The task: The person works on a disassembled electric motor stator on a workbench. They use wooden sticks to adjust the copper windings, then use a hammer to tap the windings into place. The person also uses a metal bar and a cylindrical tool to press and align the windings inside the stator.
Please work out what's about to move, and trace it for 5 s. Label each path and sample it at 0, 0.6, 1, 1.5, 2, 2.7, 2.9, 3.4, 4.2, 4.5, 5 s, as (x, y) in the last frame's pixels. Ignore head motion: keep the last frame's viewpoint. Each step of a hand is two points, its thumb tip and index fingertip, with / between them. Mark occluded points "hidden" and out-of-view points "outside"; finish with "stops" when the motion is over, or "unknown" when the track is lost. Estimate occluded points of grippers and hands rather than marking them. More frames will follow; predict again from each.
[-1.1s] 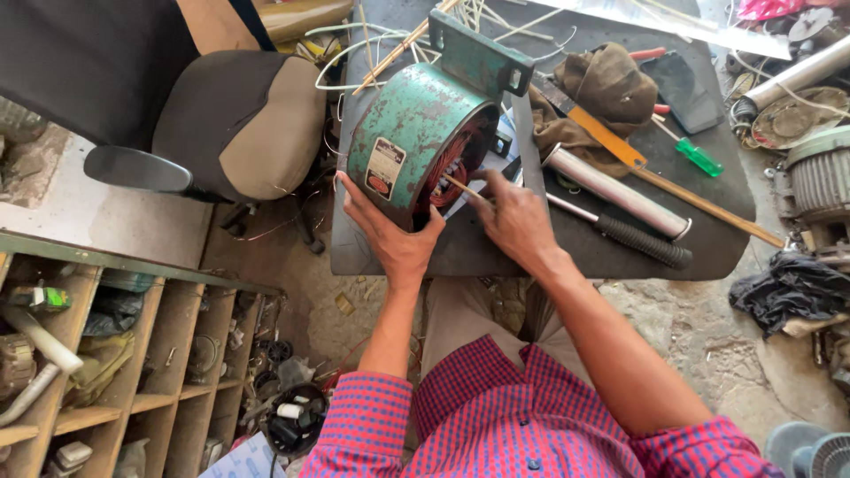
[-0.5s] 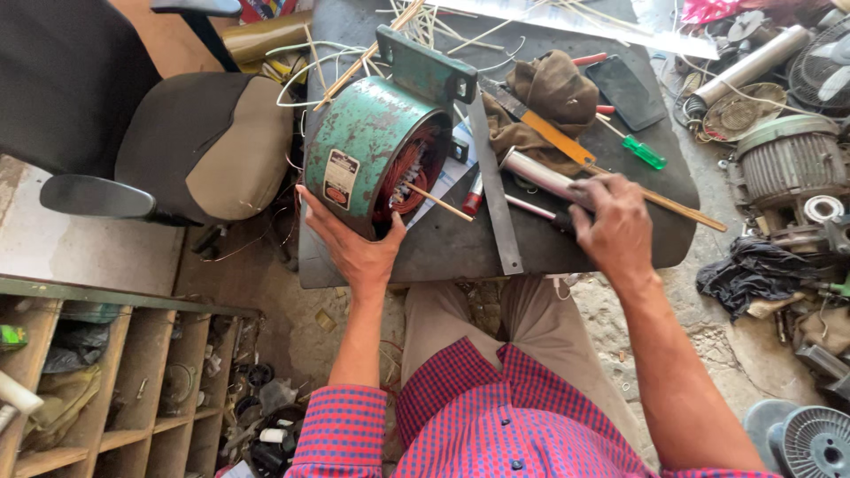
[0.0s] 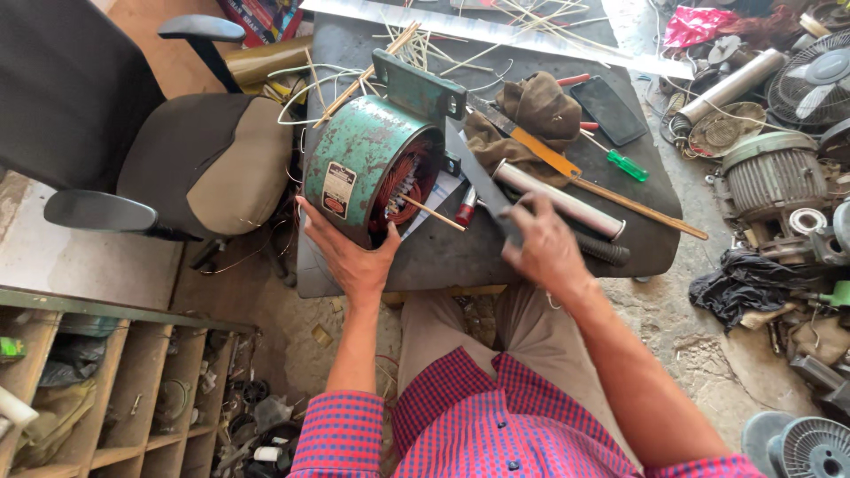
flat steel ruler: (479, 177) (464, 124) stops
red-tipped hammer with black grip: (552, 232) (543, 223) (546, 231) (565, 235) (574, 179) (561, 195) (535, 280) (503, 304) (499, 312) (483, 306) (494, 303)
silver metal cylinder: (560, 200) (560, 200) (560, 200) (569, 206) (564, 167) (539, 135) stops
left hand: (391, 220)/(296, 198) (392, 221)/(294, 201) (396, 220)/(297, 200) (411, 219)/(308, 206) (411, 219)/(307, 207) (406, 228)/(303, 208) (397, 239)/(302, 200) (398, 240)/(309, 194) (392, 238)/(304, 200) (395, 238)/(304, 205) (446, 275)/(418, 234)
right hand: (509, 247)/(506, 213) (534, 241)/(524, 211) (546, 240)/(529, 214) (549, 238)/(557, 199) (553, 178)/(566, 153) (554, 194)/(558, 162) (532, 271)/(539, 237) (496, 295)/(520, 257) (494, 302)/(524, 266) (480, 297)/(509, 260) (485, 292)/(516, 260)

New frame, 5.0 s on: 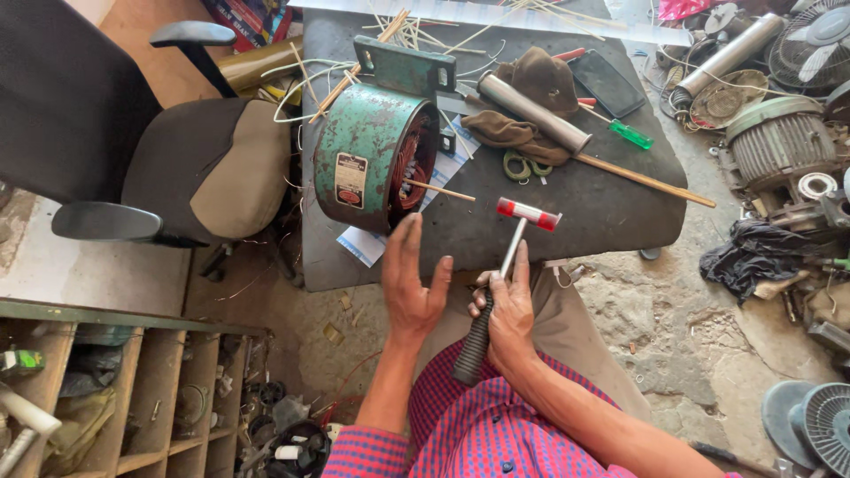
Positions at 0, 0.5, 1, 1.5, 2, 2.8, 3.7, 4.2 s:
red-tipped hammer with black grip: (499, 285) (484, 287) (494, 282) (492, 284) (479, 283) (471, 283) (474, 281) (464, 281)
left hand: (448, 256)/(418, 216) (382, 165)/(349, 118) stops
right hand: (490, 274)/(519, 241) (479, 277)/(507, 240) (487, 274)/(519, 239) (479, 274)/(511, 238) (471, 274)/(503, 238) (465, 275)/(496, 236) (464, 273)/(498, 235) (457, 273)/(489, 234)

